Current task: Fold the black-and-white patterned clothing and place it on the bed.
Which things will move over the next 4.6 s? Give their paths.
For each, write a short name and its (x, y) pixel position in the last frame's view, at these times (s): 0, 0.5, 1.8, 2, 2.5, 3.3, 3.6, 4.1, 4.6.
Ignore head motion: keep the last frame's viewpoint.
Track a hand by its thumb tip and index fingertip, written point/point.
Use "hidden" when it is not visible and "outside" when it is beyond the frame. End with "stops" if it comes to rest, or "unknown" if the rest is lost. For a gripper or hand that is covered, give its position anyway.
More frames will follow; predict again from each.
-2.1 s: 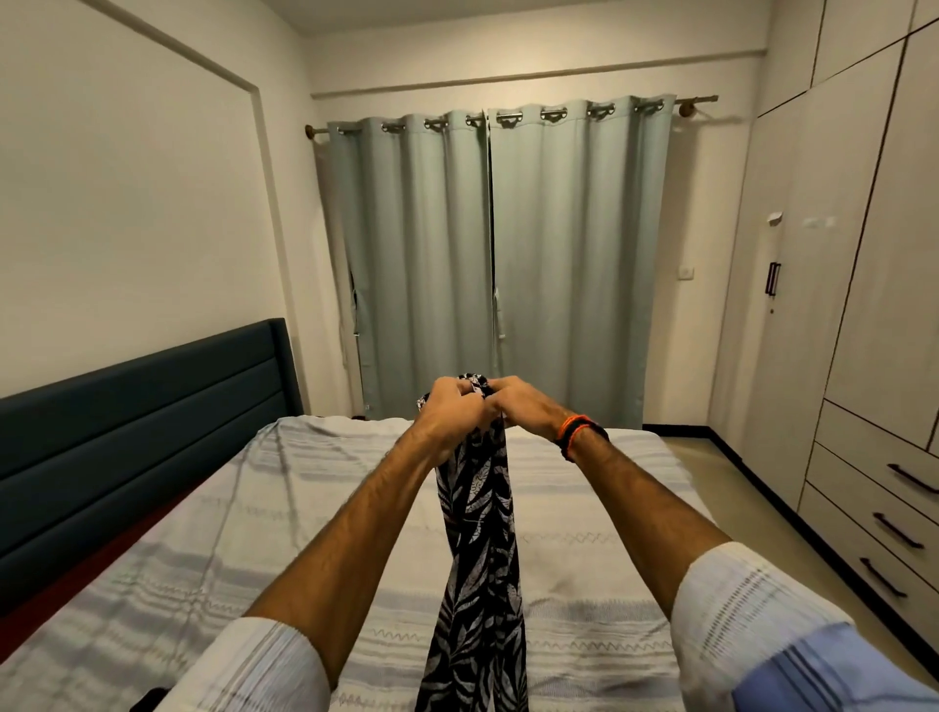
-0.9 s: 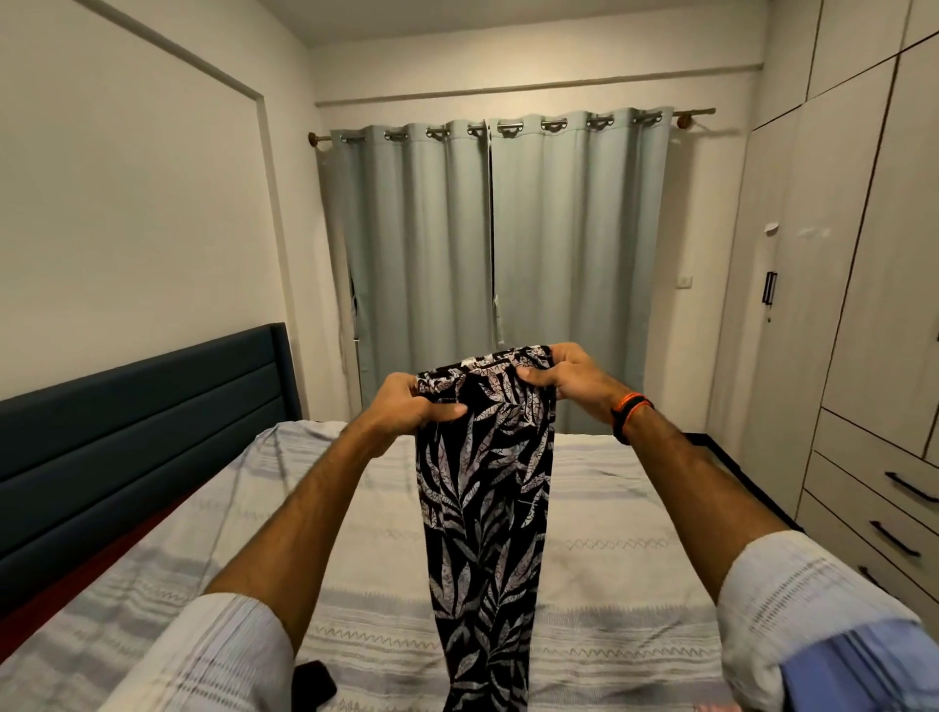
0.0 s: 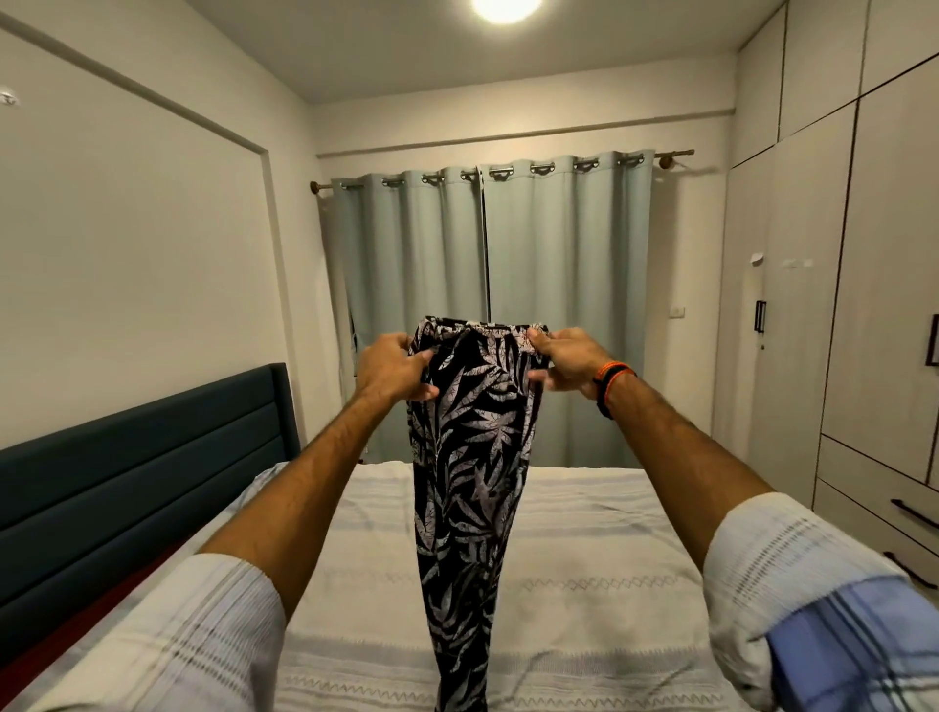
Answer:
black-and-white leaf-patterned pants: (468, 492) (471, 470) (523, 521) (533, 506) (529, 497) (507, 388) (529, 547) outside outside
left hand: (433, 349)/(417, 342) (427, 294)/(420, 300) (450, 342)/(446, 351) (453, 324)/(454, 335) (460, 367)/(457, 375) (459, 324)/(462, 323) (464, 533)/(471, 532) outside outside
right hand: (529, 329)/(531, 346) (533, 274)/(542, 276) (568, 306)/(564, 313) (580, 289)/(578, 295) (555, 336)/(555, 343) (553, 301)/(546, 314) (581, 500)/(575, 514) outside outside

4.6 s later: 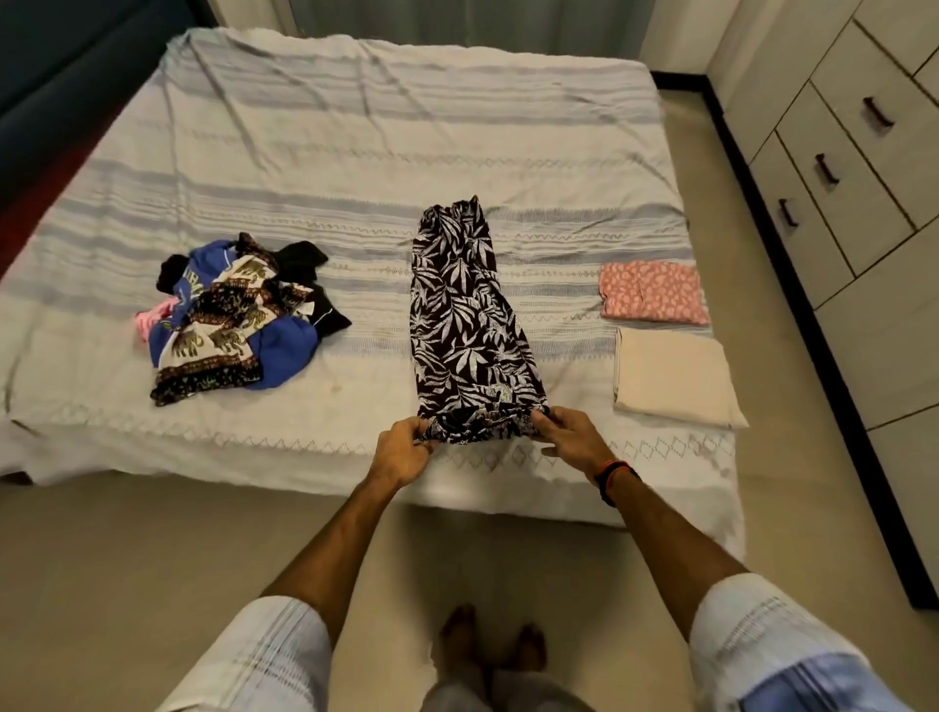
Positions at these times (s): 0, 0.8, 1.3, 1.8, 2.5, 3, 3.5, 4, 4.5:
black-and-white leaf-patterned pants: (468, 326) (484, 361) (472, 329) (460, 304) (460, 305) (460, 314) (465, 313) (481, 345) (473, 310)
left hand: (432, 442)/(434, 439) (443, 501)/(448, 502) (444, 440)/(443, 437) (427, 352)/(423, 354) (456, 405)/(448, 385) (433, 424)/(448, 392) (432, 414)/(449, 395) (442, 444)/(460, 429) (435, 369)/(437, 355)
right hand: (533, 413)/(527, 419) (546, 465)/(543, 474) (527, 401)/(527, 415) (504, 332)/(503, 329) (488, 392)/(489, 381) (517, 403)/(493, 388) (530, 389)/(508, 389) (558, 412)/(529, 408) (539, 333)/(520, 335)

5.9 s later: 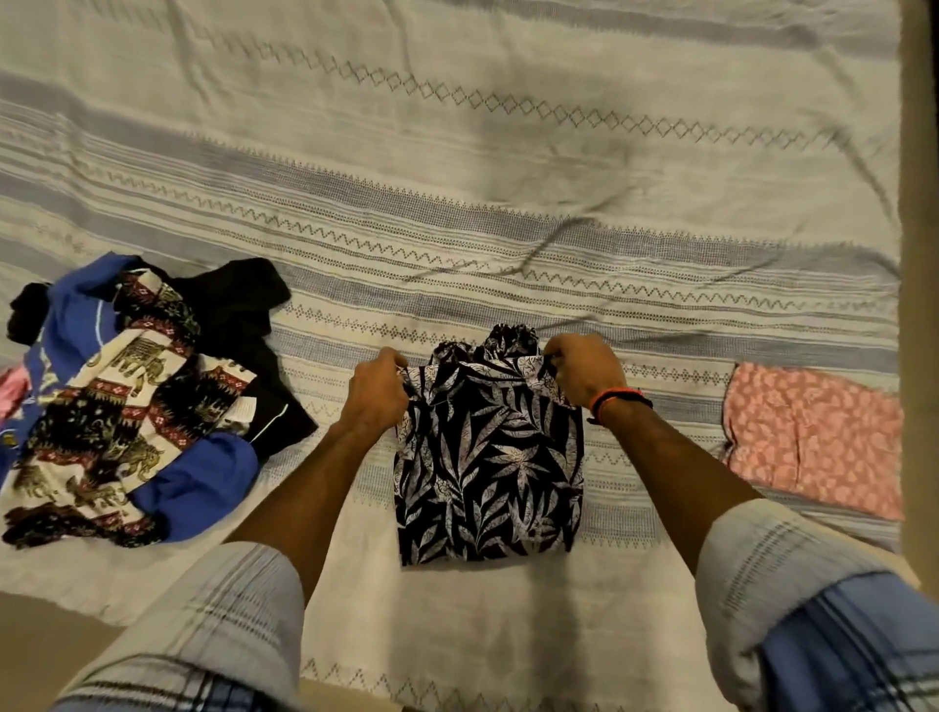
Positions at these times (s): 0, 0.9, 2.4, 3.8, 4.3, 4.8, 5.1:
black-and-white leaf-patterned pants: (489, 452) (485, 441) (664, 477) (751, 435) (737, 441) (771, 431) (778, 416)
left hand: (392, 379)/(399, 361) (457, 446)/(438, 442) (704, 517)/(681, 463) (807, 475)/(814, 401) (771, 470)/(783, 407) (828, 484)/(803, 411) (818, 535)/(757, 460)
right hand: (565, 364)/(547, 351) (514, 432)/(546, 428) (817, 556)/(831, 535) (858, 481)/(903, 425) (816, 487)/(859, 428) (881, 492)/(904, 450) (877, 540)/(887, 492)

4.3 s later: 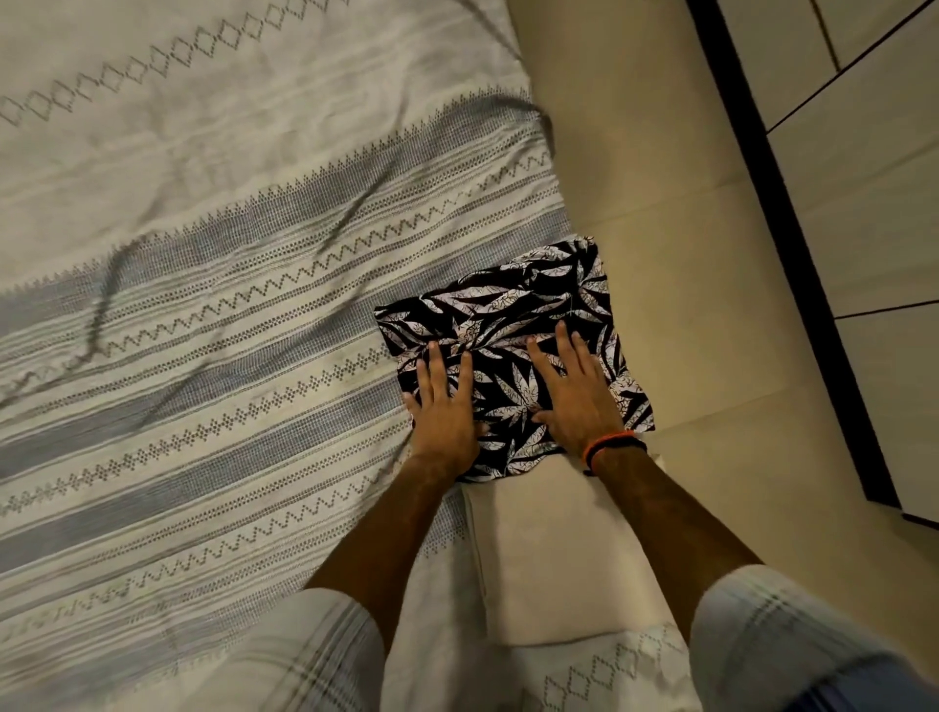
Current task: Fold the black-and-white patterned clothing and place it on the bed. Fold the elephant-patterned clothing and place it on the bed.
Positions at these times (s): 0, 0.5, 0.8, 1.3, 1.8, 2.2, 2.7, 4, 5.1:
black-and-white leaf-patterned pants: (509, 360) (509, 359) (462, 353) stops
left hand: (482, 422)/(461, 348) (466, 464)/(420, 384) (374, 614)/(308, 535) outside outside outside outside outside unknown
right hand: (534, 414)/(537, 333) (531, 435)/(545, 365) (447, 575)/(456, 494) outside outside outside outside outside unknown

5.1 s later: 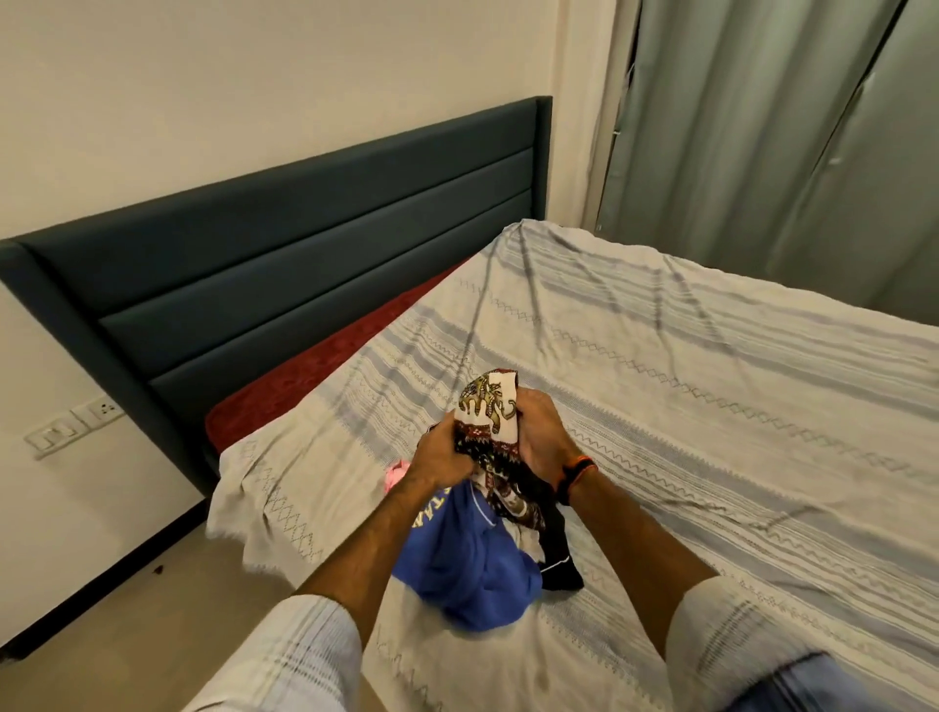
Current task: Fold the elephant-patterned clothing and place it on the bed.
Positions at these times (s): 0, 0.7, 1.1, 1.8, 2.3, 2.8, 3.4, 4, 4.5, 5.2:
elephant-patterned pants: (496, 445) (489, 409) (484, 462) (470, 514) (549, 544) (721, 614) (702, 530) (640, 471) (645, 438) (742, 392)
left hand: (481, 467)/(475, 428) (465, 355)/(480, 352) (503, 444)/(496, 432) (458, 392)/(472, 397) (626, 451)/(616, 408) outside/(867, 414) (936, 326)/(907, 318) (787, 281)/(778, 295) (765, 287)/(712, 288) (709, 353)/(725, 335)
right hand: (491, 397)/(474, 406) (513, 416)/(516, 429) (521, 339)/(504, 366) (501, 418)/(491, 447) (644, 420)/(619, 436) (884, 412)/(896, 354) (931, 411)/(926, 323) (820, 254)/(792, 277) (796, 192)/(787, 216) outside

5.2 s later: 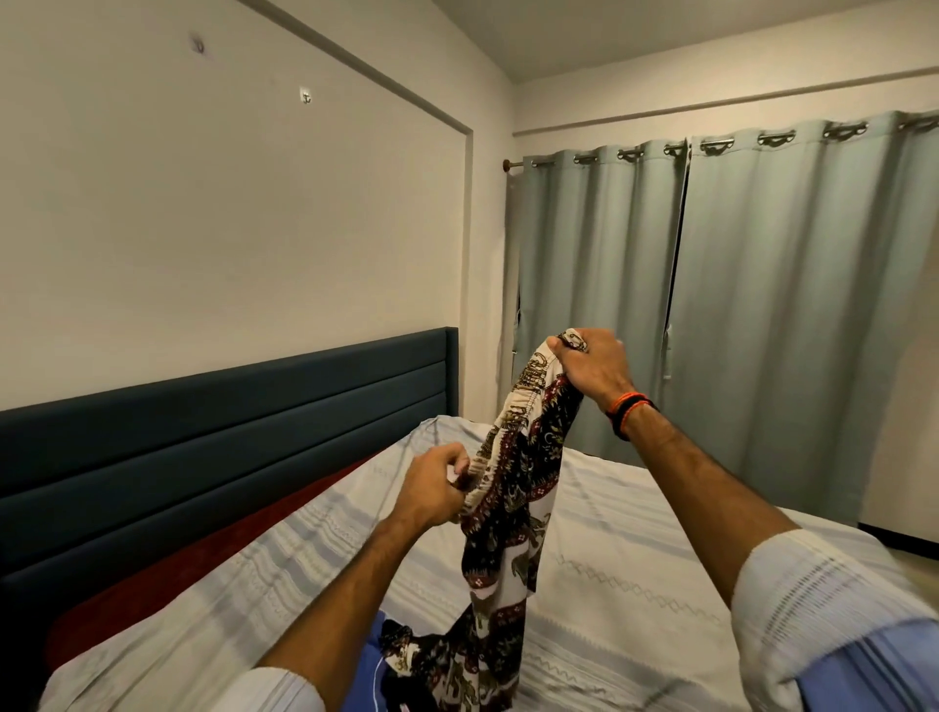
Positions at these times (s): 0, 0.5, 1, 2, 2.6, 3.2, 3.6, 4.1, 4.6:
elephant-patterned pants: (503, 529) (498, 524) (491, 519) (520, 457) (590, 470) (612, 518) (606, 512) (573, 537) (584, 559)
left hand: (461, 496)/(461, 482) (441, 481)/(455, 464) (451, 454)/(429, 467) (431, 288)/(421, 266) (513, 305)/(504, 305) (547, 365)/(531, 373) (530, 354)/(534, 363) (563, 397)/(544, 406) (588, 409)/(576, 416)
right hand: (551, 335)/(553, 358) (561, 339)/(568, 363) (564, 343)/(567, 365) (608, 297)/(622, 305) (707, 293)/(708, 310) (715, 369)/(729, 381) (722, 358)/(697, 364) (624, 395)/(642, 402) (600, 406)/(596, 419)

